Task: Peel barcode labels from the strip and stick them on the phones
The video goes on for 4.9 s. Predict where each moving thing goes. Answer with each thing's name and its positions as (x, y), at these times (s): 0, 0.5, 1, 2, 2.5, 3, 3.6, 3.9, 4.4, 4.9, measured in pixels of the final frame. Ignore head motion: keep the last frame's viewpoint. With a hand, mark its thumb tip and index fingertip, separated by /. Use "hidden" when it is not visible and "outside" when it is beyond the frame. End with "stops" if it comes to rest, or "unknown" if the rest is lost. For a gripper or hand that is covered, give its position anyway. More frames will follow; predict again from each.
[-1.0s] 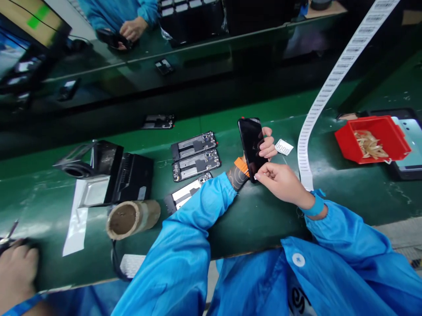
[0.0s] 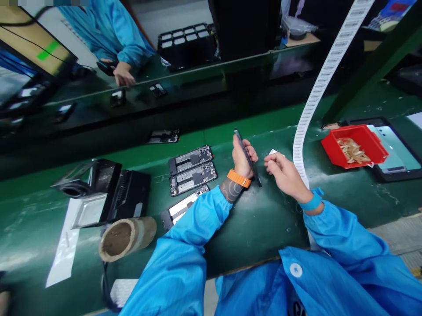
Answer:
black phone with open back: (248, 158) (266, 154) (271, 157) (229, 110) (211, 84) (198, 81) stops
left hand: (234, 136)/(248, 145) (253, 132)/(267, 136) (260, 135)/(273, 138) (227, 117)/(230, 112) (228, 82)/(223, 78) (230, 88)/(231, 83) (296, 181)/(296, 162) (297, 180)/(297, 163) (299, 180)/(296, 160) (239, 135)/(238, 126)
right hand: (265, 163)/(264, 164) (278, 161)/(274, 153) (277, 157)/(284, 160) (296, 153)/(294, 150) (297, 150)/(293, 145) (302, 151)/(298, 149) (306, 179)/(298, 168) (304, 177)/(297, 171) (306, 180)/(302, 180) (287, 151)/(282, 150)

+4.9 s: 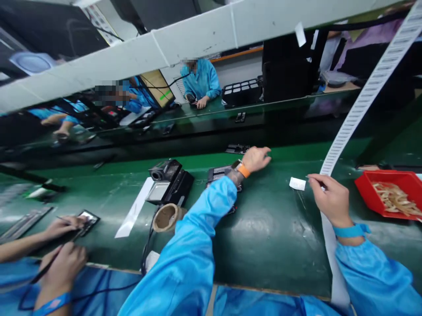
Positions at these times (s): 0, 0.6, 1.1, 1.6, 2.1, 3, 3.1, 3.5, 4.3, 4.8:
black phone with open back: (237, 148) (245, 147) (249, 145) (301, 163) (298, 161) (301, 161) (301, 161) (301, 162) (309, 165) (312, 180)
small white barcode label: (307, 176) (313, 172) (313, 173) (309, 183) (299, 187) (296, 188) (296, 187) (297, 188) hidden hidden
left hand: (268, 159)/(269, 151) (245, 153)/(243, 142) (249, 151)/(245, 139) (288, 151)/(313, 156) (285, 150)/(310, 156) (289, 150)/(313, 159) (288, 151)/(314, 159) (290, 151)/(312, 159) (318, 171)/(306, 160) (317, 181)/(318, 165)
right hand: (310, 179)/(306, 178) (319, 176)/(314, 175) (318, 176)/(314, 176) (312, 181)/(317, 178) (301, 185)/(305, 183) (298, 188)/(299, 185) (298, 188)/(299, 185) (298, 188)/(298, 185) (307, 179)/(312, 168) (315, 176)/(317, 170)

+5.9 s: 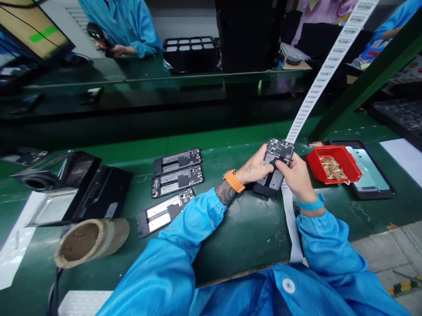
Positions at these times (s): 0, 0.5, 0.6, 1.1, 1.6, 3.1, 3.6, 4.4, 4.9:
right hand: (274, 160)/(276, 152) (281, 155)/(277, 152) (279, 156)/(277, 153) (282, 154)/(277, 153) (281, 155)/(277, 153) (279, 158)/(276, 153) stops

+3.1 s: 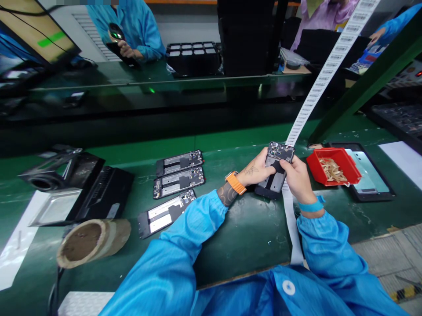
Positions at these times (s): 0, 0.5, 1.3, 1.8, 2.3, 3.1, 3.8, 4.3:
left hand: (273, 170)/(278, 151) (277, 167)/(277, 151) (274, 167)/(279, 152) (272, 167)/(280, 152) (271, 168)/(282, 152) (273, 154)/(274, 154) (275, 155)/(276, 151) (273, 151)/(276, 148)

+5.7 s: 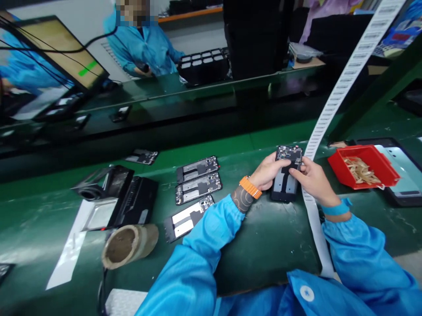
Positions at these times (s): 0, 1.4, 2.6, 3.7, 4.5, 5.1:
black phone with open back: (286, 173) (287, 170) (297, 191) (296, 191) (255, 165) (254, 169)
small white barcode label: hidden hidden hidden (320, 203) (263, 191) (268, 190)
left hand: (293, 161)/(294, 154) (287, 147)/(292, 150) (297, 166)/(307, 175) (290, 163)/(302, 175) (264, 150)/(272, 146) (264, 149)/(273, 146)
right hand: (287, 169)/(288, 160) (289, 166)/(291, 158) (311, 204)/(305, 192) (329, 201)/(325, 202) (259, 190)/(267, 196) (270, 185)/(275, 191)

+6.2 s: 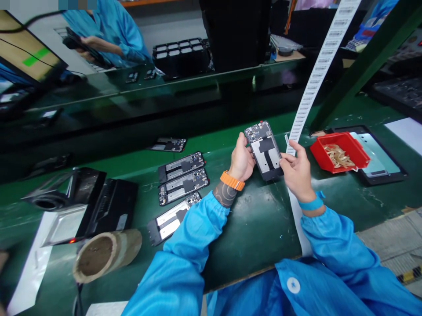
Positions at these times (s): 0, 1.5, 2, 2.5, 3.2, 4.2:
black phone with open back: (264, 151) (196, 84) (183, 91) stops
black phone with open back: (169, 144) (169, 144) (177, 115) (161, 142) (254, 150) (239, 148)
small white barcode label: (287, 140) hidden hidden (272, 152) (257, 171) hidden
left hand: (241, 133)/(256, 133) (200, 84)/(198, 89) (180, 141)/(185, 131) (185, 143)/(183, 128) (237, 137)/(266, 140) (235, 134)/(245, 140)
right hand: (280, 158)/(288, 141) (285, 162)/(288, 150) unknown

